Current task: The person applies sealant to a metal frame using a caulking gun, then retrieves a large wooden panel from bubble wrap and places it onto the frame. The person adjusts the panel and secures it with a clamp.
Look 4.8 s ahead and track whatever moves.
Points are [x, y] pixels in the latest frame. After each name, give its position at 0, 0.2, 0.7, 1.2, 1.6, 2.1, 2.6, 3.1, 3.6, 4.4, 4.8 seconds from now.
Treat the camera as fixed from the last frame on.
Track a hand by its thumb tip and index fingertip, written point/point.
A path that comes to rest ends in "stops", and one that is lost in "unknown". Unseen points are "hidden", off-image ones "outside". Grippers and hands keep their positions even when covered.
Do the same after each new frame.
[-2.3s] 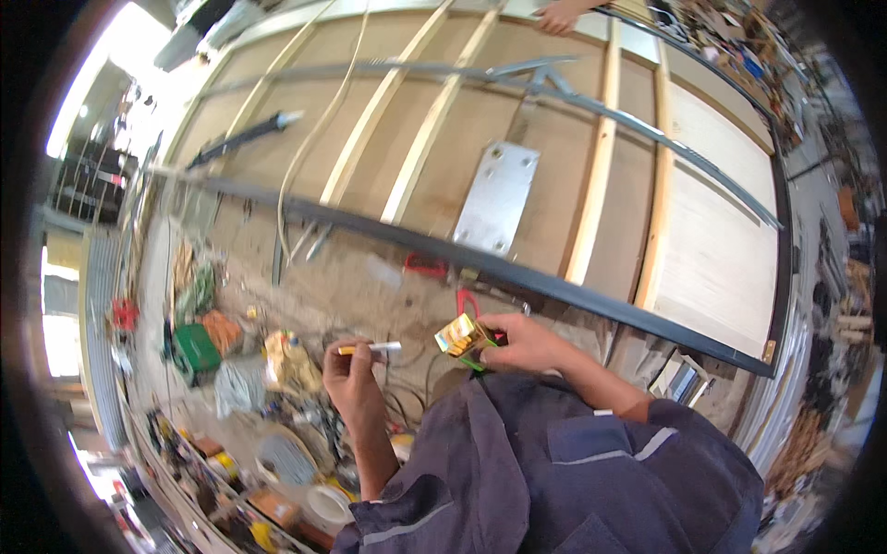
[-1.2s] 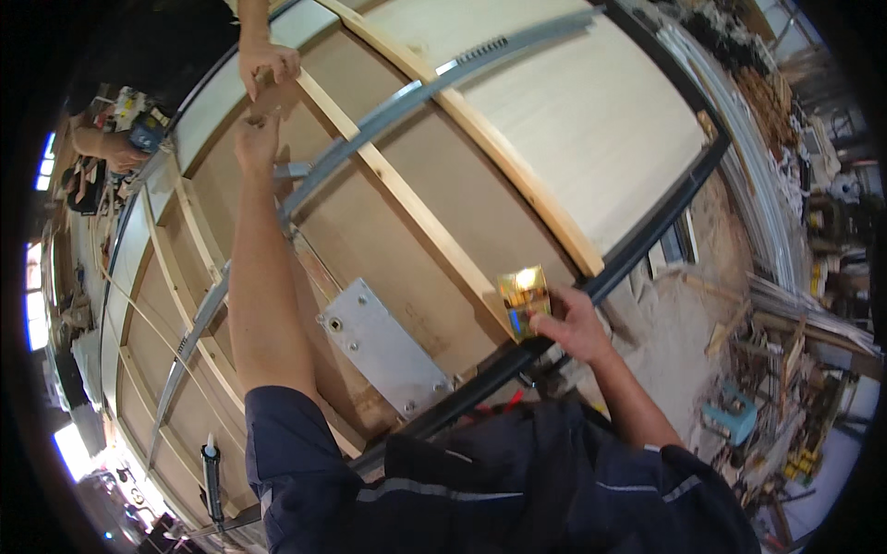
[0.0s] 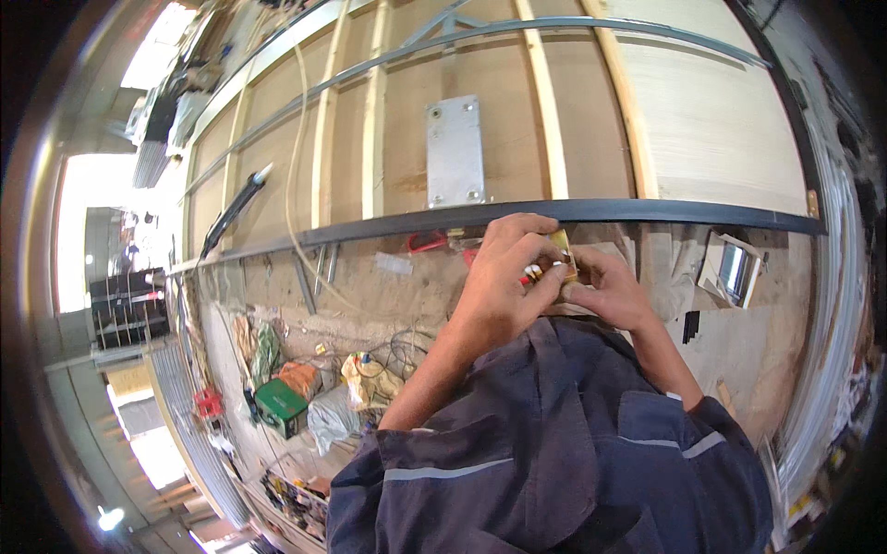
gold cigarette pack: [560, 255] [571, 278] [593, 316] [603, 312] [492, 357] [413, 474] [448, 482] hidden hidden hidden hidden
white cigarette: [534, 270] [593, 335] [644, 391] [695, 454] stops
left hand: [558, 269]/[555, 251] [573, 356]/[564, 337] outside/[584, 545] [512, 425]/[534, 385] [429, 451]/[423, 428] unknown
right hand: [563, 292]/[553, 262] [579, 321]/[565, 292] [599, 327]/[590, 284] [609, 314]/[610, 285] [506, 381]/[491, 342] [441, 472]/[420, 455] [460, 519]/[467, 494] [471, 446]/[472, 433] [515, 316]/[492, 304] [617, 201]/[607, 202] [620, 197]/[610, 198]

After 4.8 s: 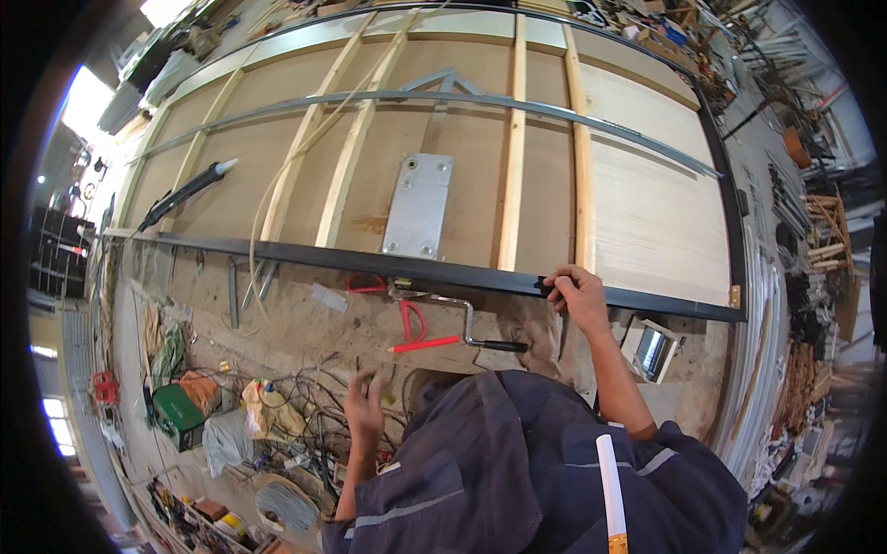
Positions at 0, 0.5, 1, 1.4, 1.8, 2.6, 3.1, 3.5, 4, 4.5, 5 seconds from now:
small dark lighter: hidden [535, 352] [573, 412] [568, 405] [573, 373] hidden hidden hidden hidden hidden hidden
black caulking gun: [183, 194] [183, 194] [183, 194] [183, 194] [183, 194] [183, 194] [183, 194] [183, 194] [183, 194] [183, 194] [162, 194]
left hand: [375, 380]/[375, 374] [562, 358]/[551, 337] [603, 389]/[605, 380] [595, 382]/[596, 375] [588, 365]/[588, 357] [425, 434]/[426, 447] [406, 433]/[411, 431] [396, 448]/[396, 441] [357, 446]/[359, 446] [230, 343]/[231, 340] [180, 210]/[172, 186]
right hand: [560, 277]/[550, 276] [563, 276]/[555, 276] [564, 276]/[557, 274] [563, 276]/[557, 275] [567, 275]/[560, 275] [565, 267]/[558, 263] [531, 272]/[525, 267] [465, 279]/[457, 276] [363, 262]/[356, 265] [351, 261]/[346, 265] [372, 250]/[374, 248]

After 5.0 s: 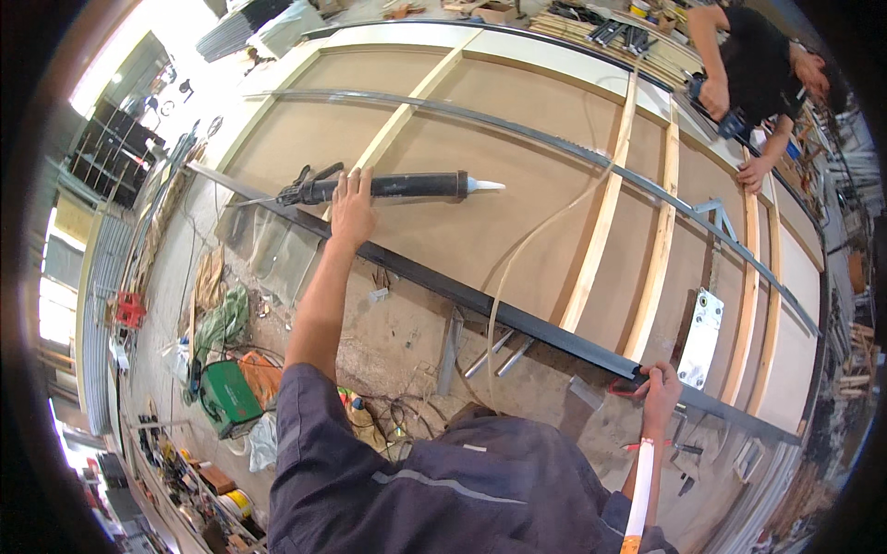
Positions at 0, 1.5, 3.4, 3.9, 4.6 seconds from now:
black caulking gun: [385, 186] [760, 498] [753, 524] [772, 502] [786, 510]
left hand: [367, 205]/[367, 167] [790, 510]/[802, 451] [790, 493]/[780, 502] [788, 468]/[782, 478] [802, 467]/[793, 486]
right hand: [656, 369]/[652, 365] [681, 469]/[686, 456] outside unknown

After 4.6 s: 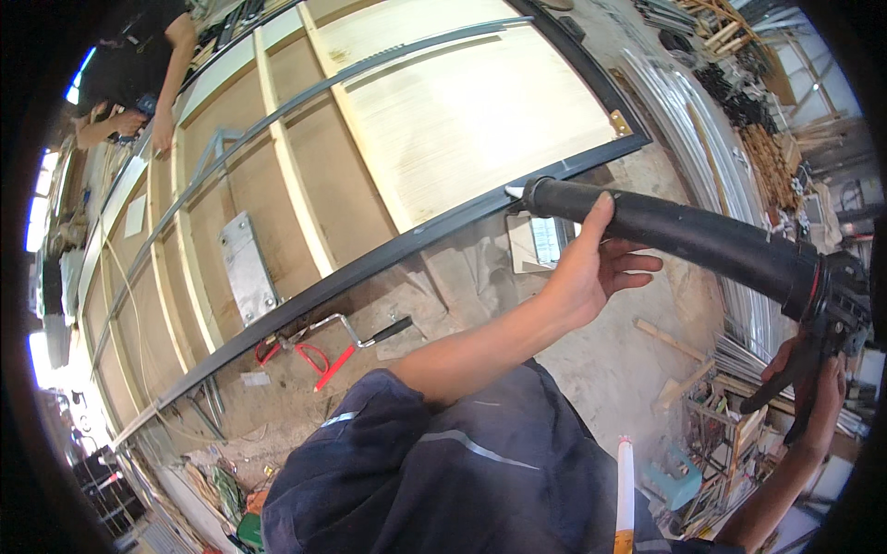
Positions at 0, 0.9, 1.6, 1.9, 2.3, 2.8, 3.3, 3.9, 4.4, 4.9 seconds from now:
black caulking gun: [700, 238] [754, 175] [705, 124] [650, 41] outside outside outside outside outside outside
left hand: [592, 193]/[634, 224] [512, 234]/[521, 250] [368, 222]/[374, 225] [287, 267]/[284, 269] [282, 271]/[283, 278] [290, 269]/[291, 278] [294, 273]/[295, 283] [295, 270]/[293, 281] stops
right hand: [832, 339]/[799, 323] [829, 259]/[810, 261] [779, 203]/[760, 206] [715, 91]/[699, 100] outside/[603, 5] outside outside outside outside outside

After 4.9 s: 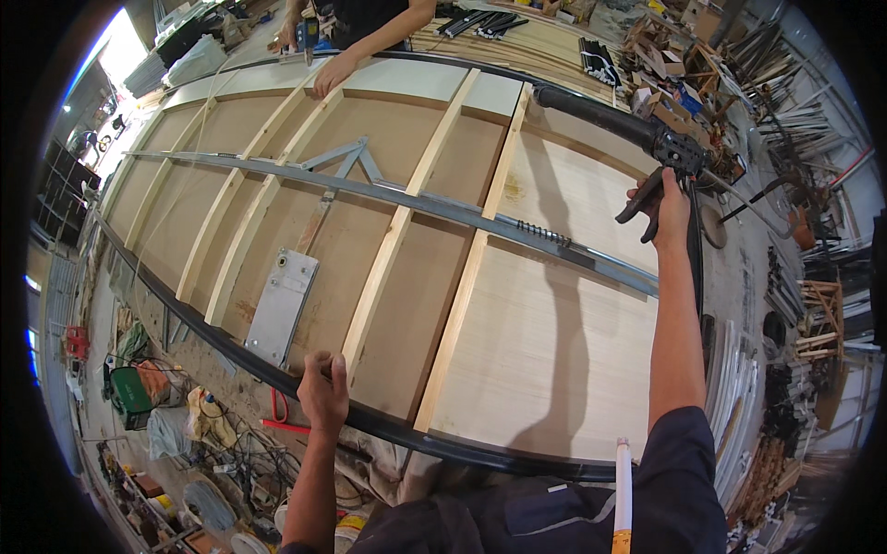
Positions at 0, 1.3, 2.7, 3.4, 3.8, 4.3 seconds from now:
black caulking gun: [622, 125] [620, 292] [547, 504] outside outside [558, 538]
left hand: [338, 360]/[328, 358] [344, 354]/[338, 351] [499, 428]/[515, 450] [488, 504]/[505, 516] [485, 501]/[505, 513] [491, 498]/[513, 513]
right hand: [667, 168]/[650, 177] [663, 391]/[640, 391] outside outside outside outside

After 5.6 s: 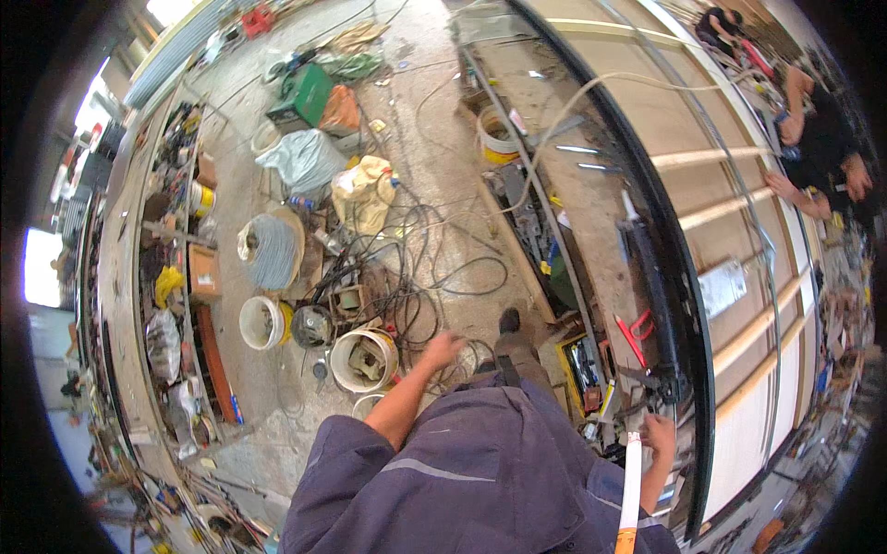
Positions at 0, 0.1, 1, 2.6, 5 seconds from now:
left hand: [461, 346]/[453, 345] [397, 368]/[390, 373] [363, 250]/[363, 253] [347, 46]/[348, 51] outside
right hand: [646, 409]/[641, 415] [658, 391]/[652, 399] [505, 132]/[500, 134] outside outside

